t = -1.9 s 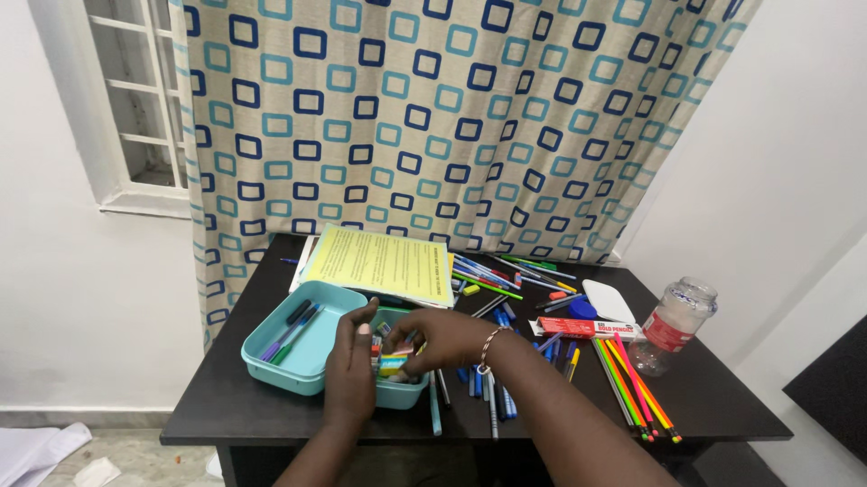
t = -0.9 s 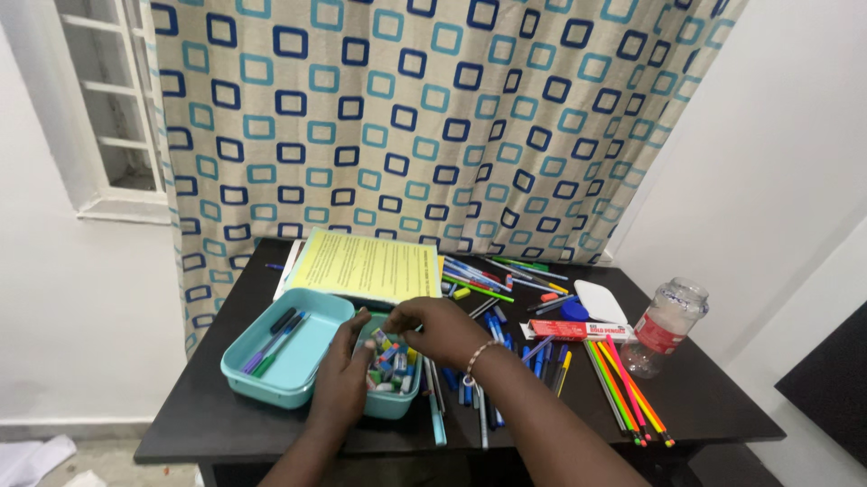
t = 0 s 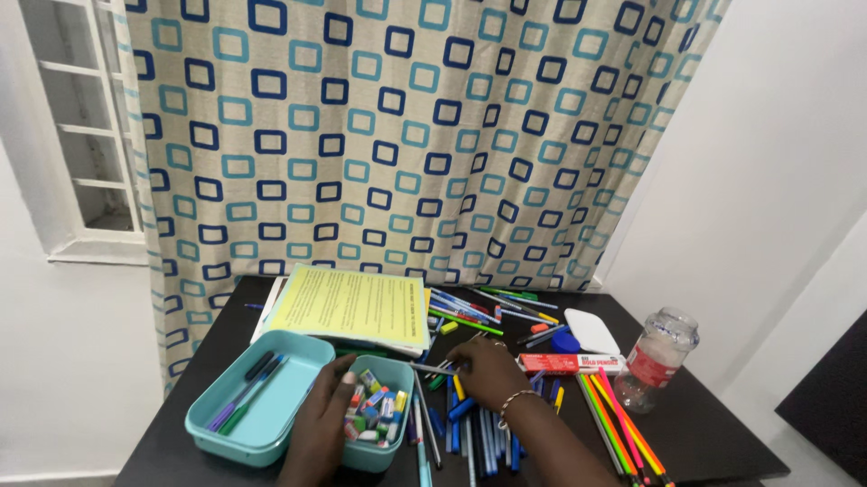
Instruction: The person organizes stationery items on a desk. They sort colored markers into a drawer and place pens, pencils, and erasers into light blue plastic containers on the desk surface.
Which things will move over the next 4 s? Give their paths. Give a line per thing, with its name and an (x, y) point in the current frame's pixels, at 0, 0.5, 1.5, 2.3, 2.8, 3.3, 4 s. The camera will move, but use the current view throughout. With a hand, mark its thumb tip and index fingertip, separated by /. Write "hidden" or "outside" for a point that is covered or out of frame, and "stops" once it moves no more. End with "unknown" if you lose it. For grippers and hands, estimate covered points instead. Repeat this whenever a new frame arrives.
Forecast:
yellow-green eraser: (448, 327) (448, 327) (432, 315) (442, 317) (369, 339) (385, 412) (401, 374)
right hand: (463, 369)/(451, 360) (464, 330)/(448, 314) (432, 322)/(436, 310) (439, 325)/(439, 310) (365, 355)/(363, 339) (381, 427)/(366, 410) (410, 365)/(393, 356)

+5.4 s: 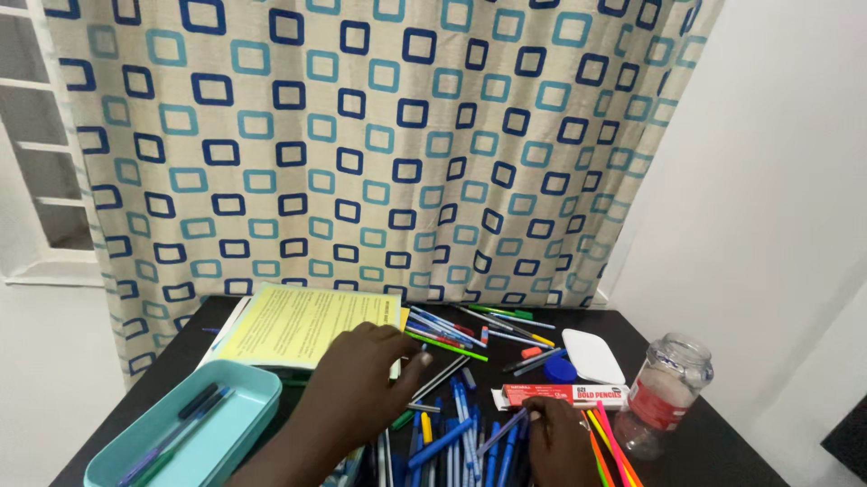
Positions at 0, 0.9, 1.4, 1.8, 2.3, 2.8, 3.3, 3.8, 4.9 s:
small light blue container: (341, 471) (341, 471) (341, 471) (341, 471) (341, 471) (341, 471) (341, 471) (341, 471) (310, 472)
orange eraser: (531, 352) (531, 352) (531, 352) (531, 352) (536, 346) (533, 333) (441, 322) (337, 391) hidden
left hand: (420, 364)/(411, 362) (487, 337)/(489, 335) (531, 361)/(529, 341) (539, 348)/(520, 343) (525, 360)/(523, 346) (531, 331)/(523, 322) (436, 324)/(438, 318) (329, 408)/(334, 386) (295, 466)/(307, 429)
right hand: (534, 413)/(532, 401) (527, 407)/(533, 403) (525, 410)/(532, 403) (524, 411)/(532, 403) (527, 407)/(548, 372) (526, 401)/(554, 372) (522, 398)/(551, 364) (483, 402)/(495, 366) (331, 452)/(342, 399)

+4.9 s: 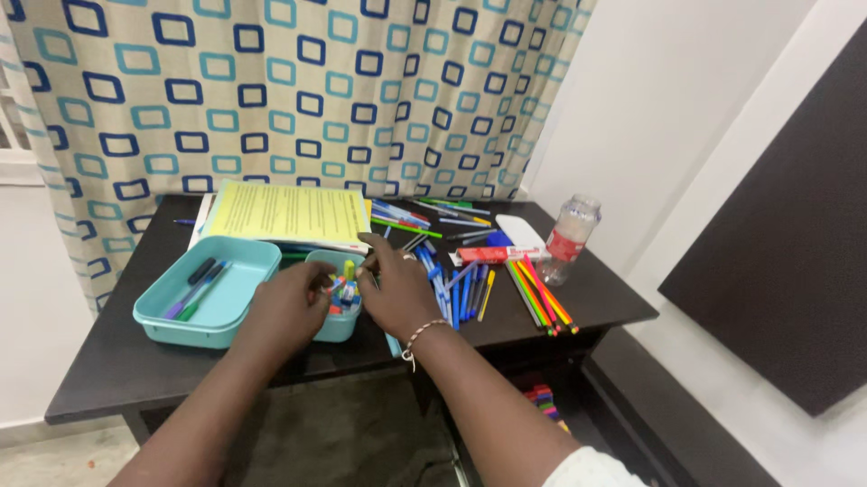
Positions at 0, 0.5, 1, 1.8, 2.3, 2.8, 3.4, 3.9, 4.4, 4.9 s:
left hand: (326, 293)/(328, 270) (328, 298)/(306, 260) (308, 281)/(294, 269) (306, 285)/(296, 277) (301, 292)/(295, 285) (302, 293)/(297, 286) (315, 274)/(312, 269) stops
right hand: (358, 276)/(360, 240) (357, 290)/(365, 241) (375, 258)/(374, 230) (416, 217)/(407, 194) (360, 213)/(368, 220) (381, 225)/(377, 222) (370, 235)/(366, 238) (369, 248)/(367, 239) (365, 249)/(368, 234) (389, 248)/(383, 228)

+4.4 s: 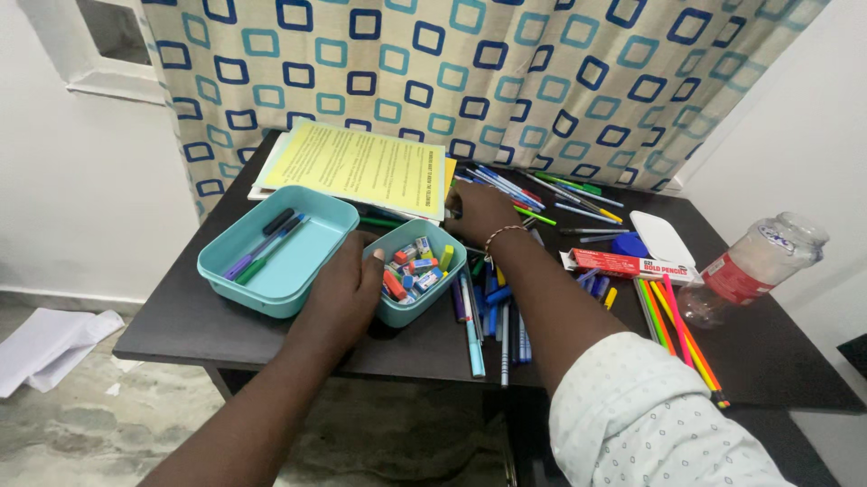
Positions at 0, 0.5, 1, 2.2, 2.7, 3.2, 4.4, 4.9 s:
yellow eraser: hidden (473, 225) (482, 225) (437, 289) stops
left hand: (380, 251)/(375, 247) (379, 251)/(376, 247) (378, 252)/(374, 248) (400, 259)/(374, 263) (398, 257)/(372, 260) (382, 260)/(370, 272) (548, 218)/(513, 188) (464, 184)/(459, 178)
right hand: (446, 226)/(453, 208) (474, 230)/(473, 204) (481, 231)/(479, 221) (435, 232)/(423, 225) (505, 253)/(501, 237) (572, 298)/(582, 303) (542, 285)/(579, 266) (549, 285)/(581, 268)

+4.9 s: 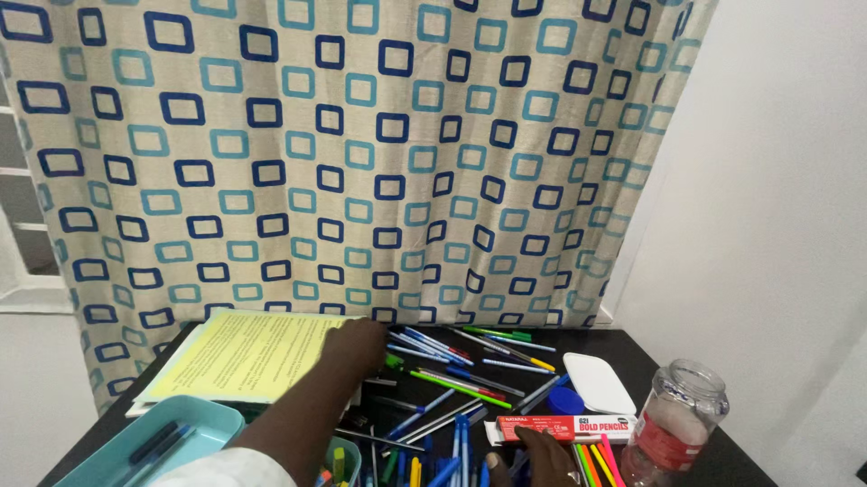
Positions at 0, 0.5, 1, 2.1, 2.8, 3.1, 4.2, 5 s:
green marker cap: (393, 361) (393, 361) (393, 361) (405, 351) (340, 360) outside outside outside
purple marker: outside outside outside outside outside outside outside (485, 484)
left hand: (380, 357)/(377, 350) (363, 370)/(376, 363) (370, 367)/(372, 352) (400, 358)/(403, 345) (345, 387)/(336, 362) outside outside outside
right hand: (493, 457)/(525, 430) (491, 456)/(521, 420) (489, 454)/(517, 420) (494, 455)/(518, 426) (506, 457)/(521, 445) (512, 469)/(525, 460) outside outside

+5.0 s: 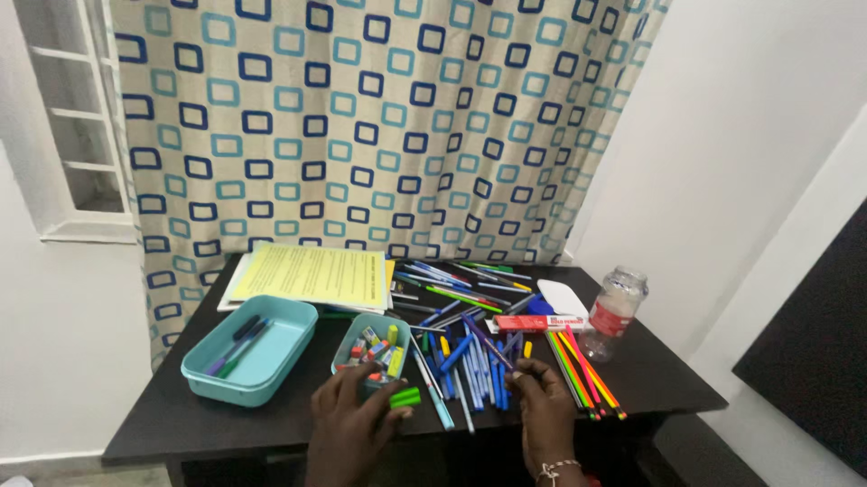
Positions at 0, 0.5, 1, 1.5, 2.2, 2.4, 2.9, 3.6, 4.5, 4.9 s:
green marker cap: (405, 398) outside outside outside outside outside outside outside outside (546, 481)
purple marker: (493, 349) (605, 462) outside outside outside outside outside outside outside outside
left hand: (408, 411)/(400, 379) outside outside outside outside outside outside outside outside outside/(542, 486)
right hand: (517, 375)/(519, 364) (653, 459)/(652, 449) outside outside outside outside outside outside outside outside

